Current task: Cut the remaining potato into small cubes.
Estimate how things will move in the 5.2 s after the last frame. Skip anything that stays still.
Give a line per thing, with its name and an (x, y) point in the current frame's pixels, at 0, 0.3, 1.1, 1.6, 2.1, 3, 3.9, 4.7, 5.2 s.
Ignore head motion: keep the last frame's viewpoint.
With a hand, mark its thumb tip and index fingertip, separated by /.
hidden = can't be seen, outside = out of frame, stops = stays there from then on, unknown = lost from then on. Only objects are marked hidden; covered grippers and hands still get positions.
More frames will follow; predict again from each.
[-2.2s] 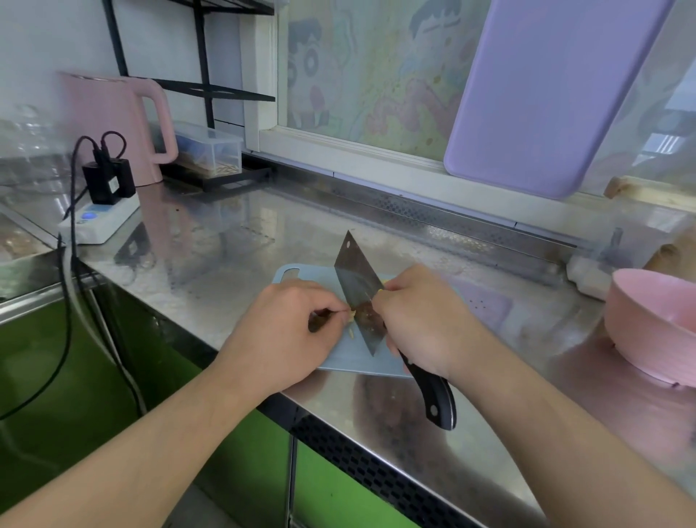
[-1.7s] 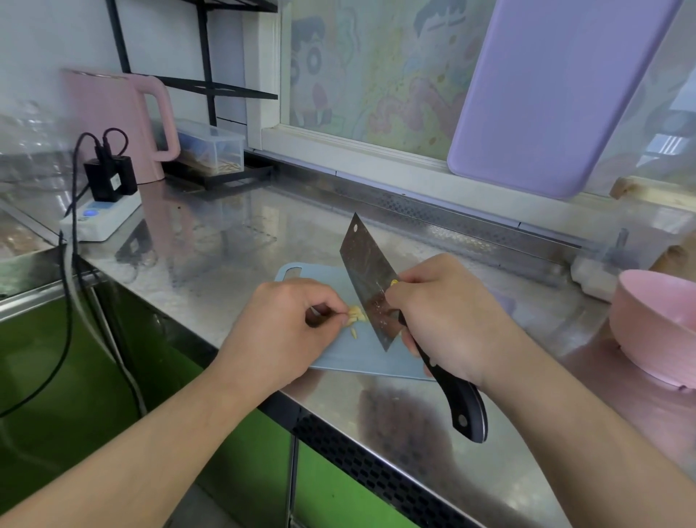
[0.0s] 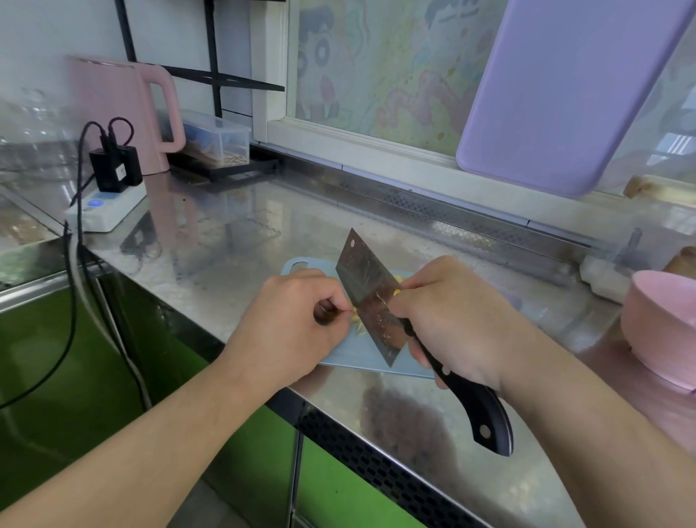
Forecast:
steel cleaver with black handle: (376, 304) (363, 301) (371, 292) (372, 305) (361, 301) (370, 293) (371, 300) (366, 297) (365, 302)
left hand: (347, 316)/(349, 320) (348, 318)/(351, 317) (343, 316)/(348, 319) (343, 314)/(347, 319) (342, 312)/(348, 316) (338, 310)/(338, 311) (323, 318)/(337, 311) (337, 314)/(341, 316) (340, 317)/(341, 318)
right hand: (411, 318)/(417, 329) (380, 294)/(382, 312) (399, 306)/(414, 322) (390, 299)/(397, 327) (381, 299)/(381, 321) (398, 303)/(413, 321) (398, 312)/(411, 326) (392, 311)/(407, 328) (381, 299)/(386, 322)

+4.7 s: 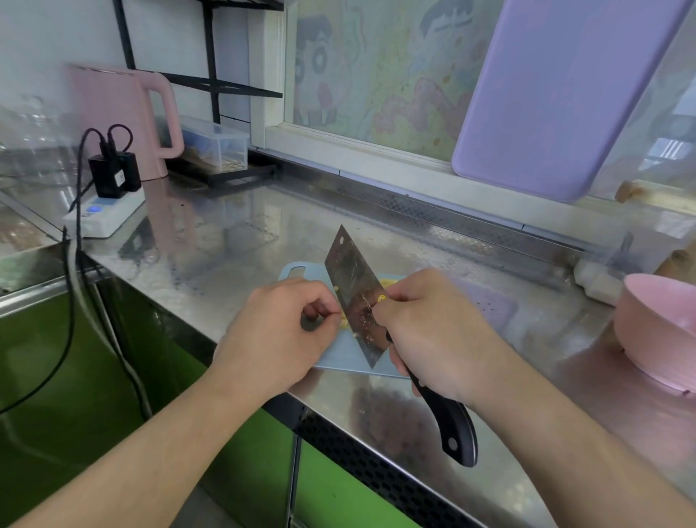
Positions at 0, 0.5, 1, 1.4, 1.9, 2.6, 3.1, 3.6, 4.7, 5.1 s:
steel cleaver with black handle: (363, 302) (362, 307) (361, 310) (368, 301) (362, 306) (361, 304) (356, 312) (356, 310) (359, 317) (361, 302)
left hand: (335, 318)/(339, 320) (338, 321)/(338, 322) (337, 319)/(339, 323) (326, 321)/(333, 317) (331, 321)/(331, 323) (334, 318)/(332, 324) (335, 317)/(333, 323) (334, 320)/(334, 323) (328, 319)/(322, 311) (323, 313)/(325, 309)
right hand: (389, 315)/(404, 331) (378, 303)/(383, 326) (379, 308)/(380, 330) (398, 312)/(412, 332) (389, 315)/(403, 332) (387, 314)/(405, 331) (371, 307)/(379, 336) (372, 306)/(378, 327) (377, 313)/(384, 337) (390, 316)/(399, 335)

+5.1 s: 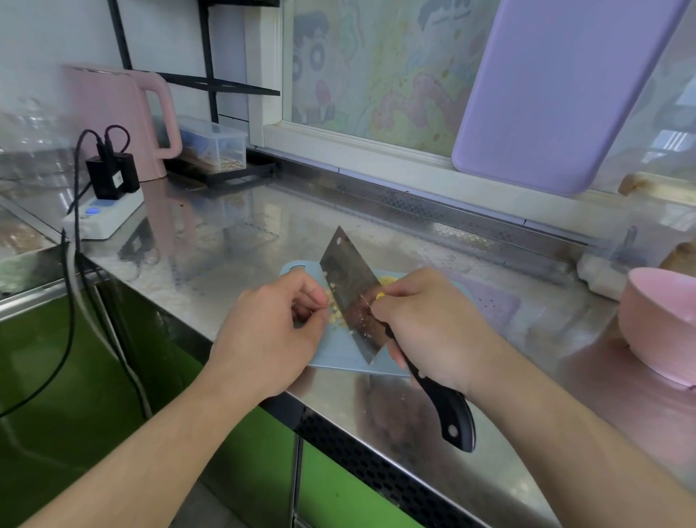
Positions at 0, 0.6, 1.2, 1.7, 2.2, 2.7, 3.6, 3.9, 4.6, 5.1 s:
steel cleaver with black handle: (361, 300) (365, 295) (356, 307) (367, 298) (378, 291) (386, 289) (387, 301) (387, 309) (395, 305) (401, 307)
small bunch of cut potato pieces: (334, 312) (349, 316) stops
left hand: (322, 312)/(325, 308) (324, 315)/(324, 310) (326, 317)/(324, 310) (316, 300)/(317, 300) (318, 306)/(329, 304) (325, 310)/(341, 289) (358, 274)/(377, 279) (365, 290)/(381, 293) (398, 284)/(414, 296) (399, 288)/(431, 285)
right hand: (391, 314)/(400, 334) (397, 309)/(411, 329) (386, 323)/(410, 337) (395, 308)/(414, 334) (408, 304)/(423, 326) (414, 302)/(438, 328) (417, 305)/(411, 286) (417, 308)/(402, 271) (415, 315)/(415, 249) (411, 323)/(415, 207)

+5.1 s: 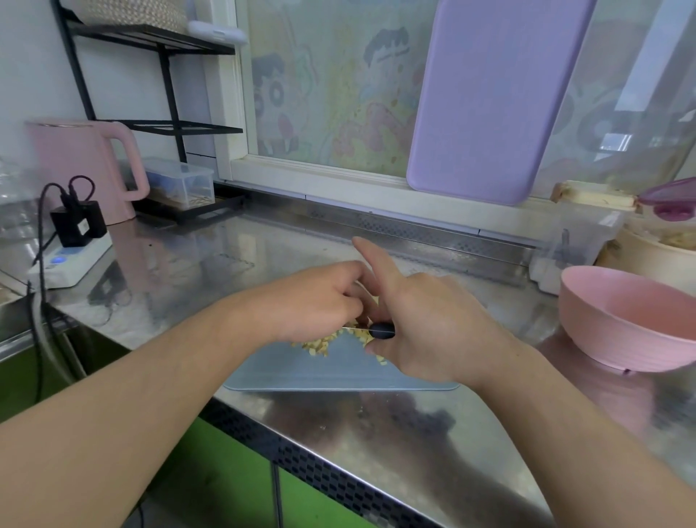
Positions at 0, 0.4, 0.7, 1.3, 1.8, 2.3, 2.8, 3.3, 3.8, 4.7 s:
steel cleaver with black handle: (352, 326) (329, 322) (344, 313) (396, 267) (381, 275) (387, 269) (393, 257) (388, 260) (375, 272) (363, 275)
left hand: (351, 307)/(380, 302) (290, 271)/(325, 278) (304, 270)/(322, 281) (310, 304)/(315, 301) (357, 322)/(365, 322) (342, 296)/(344, 291) (337, 291)/(354, 292) (373, 291)/(378, 287) (359, 263)/(365, 267) (276, 250)/(296, 240)
right hand: (364, 339)/(355, 234) (368, 335)/(354, 251) (376, 324)/(358, 272) (421, 303)/(434, 312) (404, 314)/(405, 313) (391, 304)/(420, 305) (398, 285)/(412, 296) (405, 286)/(413, 296) (393, 304)/(411, 309) (389, 286)/(423, 312)

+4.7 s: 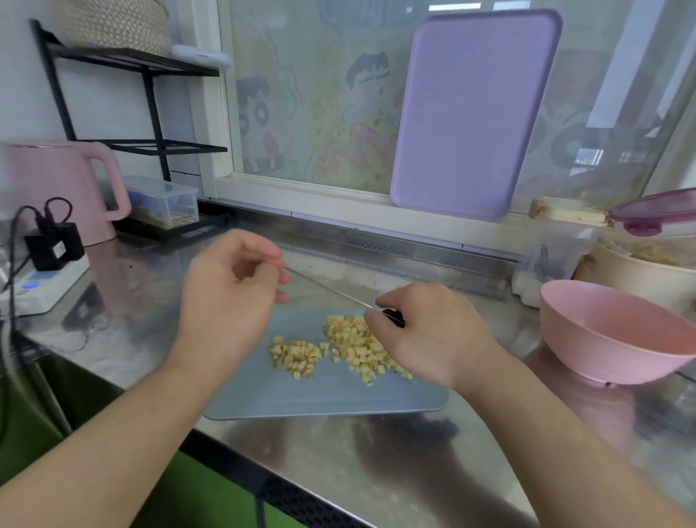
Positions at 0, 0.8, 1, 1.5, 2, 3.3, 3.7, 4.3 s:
steel cleaver with black handle: (346, 296) (333, 314) (334, 317) (340, 330) (356, 344) (376, 294) (399, 308) (394, 297)
small bunch of cut potato pieces: (297, 356) (297, 356) (297, 356) (297, 356) (297, 356) (297, 356) (302, 358) (337, 358)
left hand: (258, 273)/(278, 263) (242, 279)/(284, 266) (252, 299)/(293, 285) (280, 289)/(299, 277) (364, 333)/(379, 320) (277, 323)/(304, 306) (278, 337)/(291, 335) (330, 326)/(344, 323)
right hand: (372, 307)/(407, 332) (359, 329)/(359, 288) (361, 332)/(360, 291) (374, 345)/(367, 298) (363, 361)/(359, 282) (403, 287)/(408, 314) (430, 311)/(437, 328) (428, 302)/(434, 328)

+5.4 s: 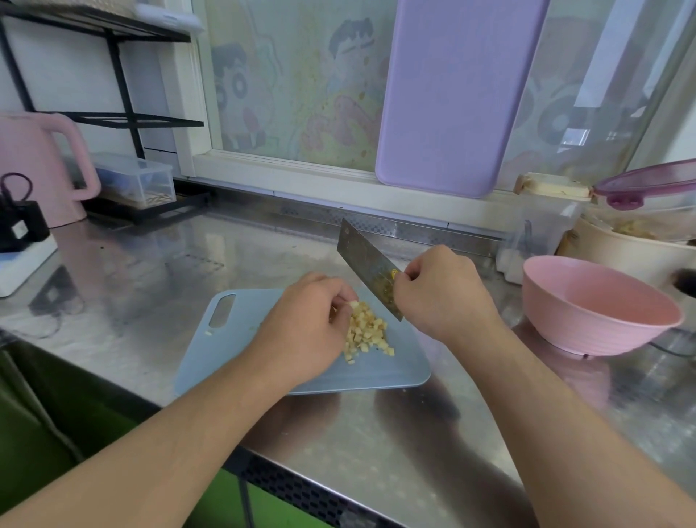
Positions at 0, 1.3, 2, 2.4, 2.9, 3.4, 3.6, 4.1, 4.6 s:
steel cleaver with black handle: (376, 273) (365, 280) (367, 277) (367, 275) (362, 280) (373, 272) (377, 275) (363, 289) (383, 269)
left hand: (346, 303)/(357, 299) (184, 296)/(213, 297) (260, 279)/(275, 287) (233, 291)/(249, 290) (210, 323)/(220, 321) (285, 326)/(298, 324) (261, 312)/(275, 307) (286, 343)/(282, 337) (283, 294)/(288, 312)
right hand: (412, 278)/(412, 302) (399, 284)/(399, 309) (403, 282)/(408, 306) (403, 282)/(411, 306) (399, 285)/(411, 308) (400, 277)/(401, 303) (405, 276)/(406, 302) (389, 286)/(398, 314) (416, 271)/(420, 297)

